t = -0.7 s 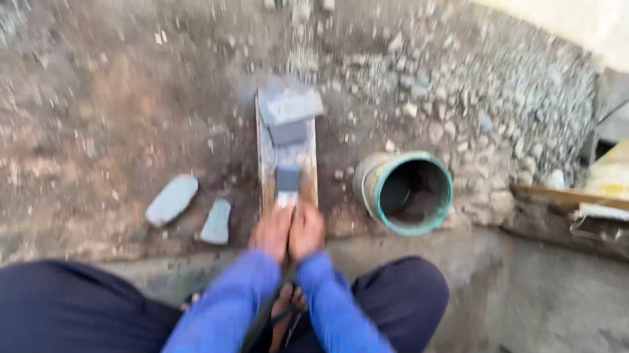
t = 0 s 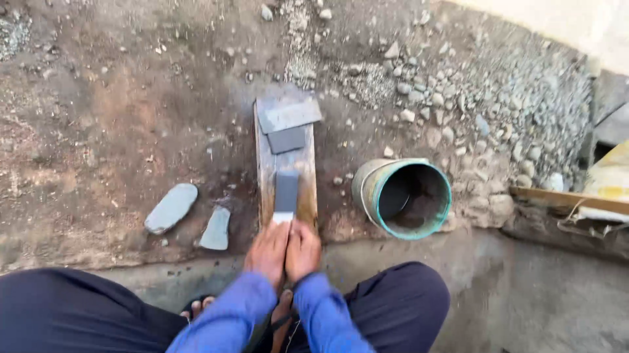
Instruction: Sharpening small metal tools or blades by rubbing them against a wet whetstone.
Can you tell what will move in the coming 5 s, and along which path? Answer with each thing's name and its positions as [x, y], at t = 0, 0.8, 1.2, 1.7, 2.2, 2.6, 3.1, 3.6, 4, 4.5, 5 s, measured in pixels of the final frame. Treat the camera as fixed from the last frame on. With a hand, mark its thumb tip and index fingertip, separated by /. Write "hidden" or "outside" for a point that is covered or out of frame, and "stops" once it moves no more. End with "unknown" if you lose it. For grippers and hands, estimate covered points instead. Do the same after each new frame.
flat steel blade: [283, 219] [287, 190] [288, 170] [283, 214] [287, 161] [285, 179] [285, 197] [283, 179] [282, 218] [286, 174] [282, 213]
left hand: [285, 217]/[289, 197] [286, 213]/[290, 193] [287, 204]/[292, 184] [282, 223]/[287, 203] [287, 197]/[291, 176] [286, 209]/[289, 187] [282, 219]/[289, 200] [285, 211]/[289, 190] [282, 207]/[286, 189] [284, 206]/[289, 183] [283, 224]/[287, 204]
right hand: [298, 199]/[294, 192] [301, 200]/[297, 194] [299, 188]/[297, 183] [296, 207]/[293, 202] [299, 180]/[297, 175] [297, 189]/[294, 185] [296, 204]/[292, 199] [296, 197]/[292, 193] [295, 194]/[291, 189] [298, 193]/[295, 185] [296, 207]/[293, 201]

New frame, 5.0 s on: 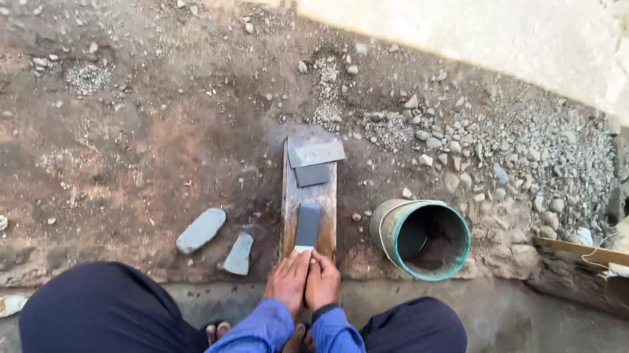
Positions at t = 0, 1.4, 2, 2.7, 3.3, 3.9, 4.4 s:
flat steel blade: [304, 250] [306, 229] [302, 248] [306, 239] [304, 244] [448, 232] hidden
left hand: [304, 261]/[309, 242] [304, 254]/[307, 234] [301, 262]/[306, 242] [304, 261]/[308, 241] [306, 256]/[310, 238] [295, 216]/[280, 153] [296, 222]/[280, 166]
right hand: [317, 245]/[314, 240] [317, 239]/[314, 234] [315, 248]/[312, 242] [317, 247]/[315, 242] [317, 243]/[313, 235] [436, 236]/[444, 233] [405, 216]/[410, 215]

